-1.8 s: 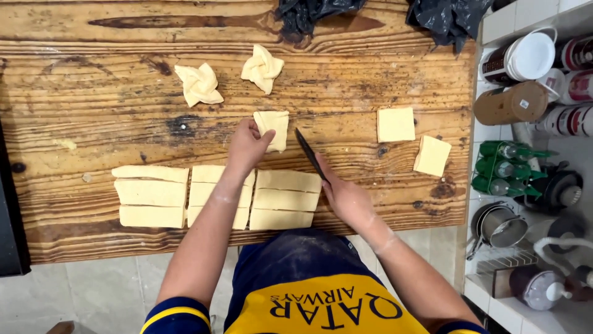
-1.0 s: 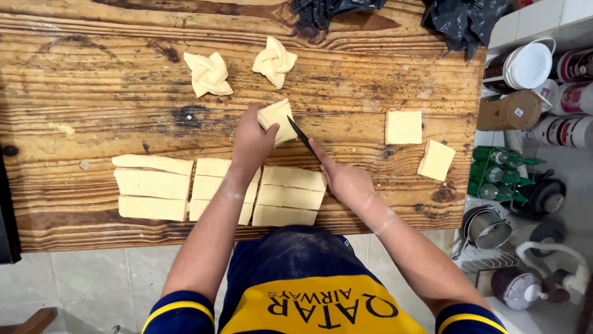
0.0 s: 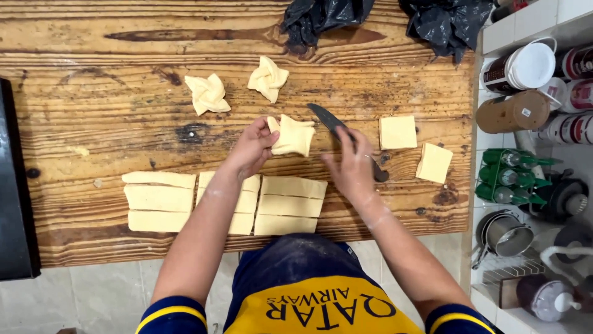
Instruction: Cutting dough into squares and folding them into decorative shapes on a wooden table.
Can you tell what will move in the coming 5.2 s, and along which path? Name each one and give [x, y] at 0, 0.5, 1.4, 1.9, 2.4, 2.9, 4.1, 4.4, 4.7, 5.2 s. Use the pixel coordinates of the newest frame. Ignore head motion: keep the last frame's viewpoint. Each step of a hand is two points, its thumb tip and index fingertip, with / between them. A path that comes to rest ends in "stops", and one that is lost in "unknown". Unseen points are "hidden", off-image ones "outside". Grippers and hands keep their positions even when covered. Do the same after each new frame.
left hand: [279, 133]/[279, 123] [281, 138]/[273, 132] [270, 150]/[275, 147] [286, 144]/[282, 130] [292, 141]/[286, 129] [280, 137]/[270, 120] [283, 142]/[283, 125] [288, 142]/[280, 120] [287, 131]/[282, 118] [286, 131]/[280, 123]
right hand: [322, 160]/[332, 130] [287, 153]/[285, 142] [282, 150]/[285, 143] [286, 161]/[285, 141] [299, 146]/[298, 150] [285, 150]/[285, 142] [280, 159]/[283, 139] [290, 149]/[289, 151] [301, 141]/[299, 145] [288, 149]/[290, 142]

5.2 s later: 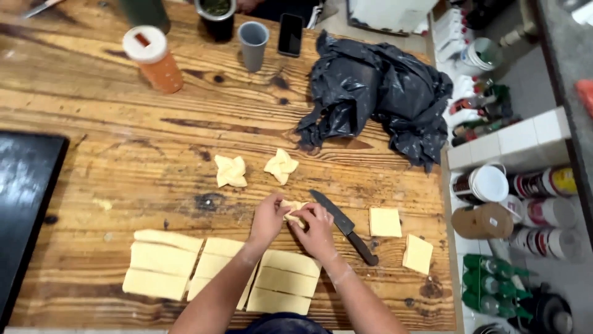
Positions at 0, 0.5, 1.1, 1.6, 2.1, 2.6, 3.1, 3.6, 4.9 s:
left hand: [290, 207]/[285, 200] [280, 212]/[277, 204] [283, 218]/[286, 218] [291, 217]/[286, 201] [286, 214]/[283, 205] [286, 214]/[286, 206] [284, 215]/[285, 207] [284, 211]/[286, 211] [282, 228]/[291, 216]
right hand: [291, 223]/[293, 217] [290, 221]/[293, 216] [288, 217]/[289, 212] [299, 217]/[294, 212] [296, 220]/[291, 210] [292, 218]/[292, 210] [290, 214]/[293, 214] [290, 213]/[294, 216] [309, 221]/[297, 216]

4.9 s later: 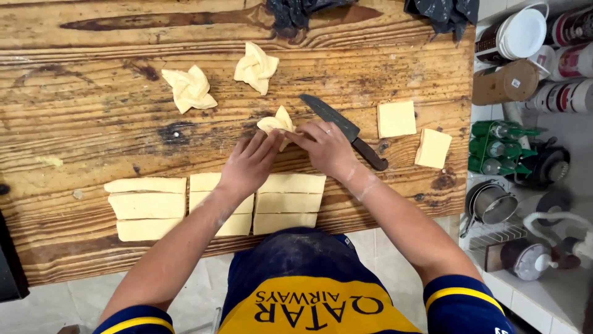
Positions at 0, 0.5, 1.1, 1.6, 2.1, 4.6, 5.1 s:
pale yellow dough piece: [278, 126] [279, 127] [281, 126] [308, 130] [318, 141] [306, 71] [306, 71]
left hand: [272, 153]/[280, 137] [271, 150]/[277, 136] [276, 130]/[265, 110] [314, 155]/[290, 122] [304, 158]/[299, 139] unknown
right hand: [303, 139]/[288, 135] [297, 134]/[289, 127] [287, 111]/[294, 96] [312, 133]/[312, 124] [328, 143]/[329, 132] unknown

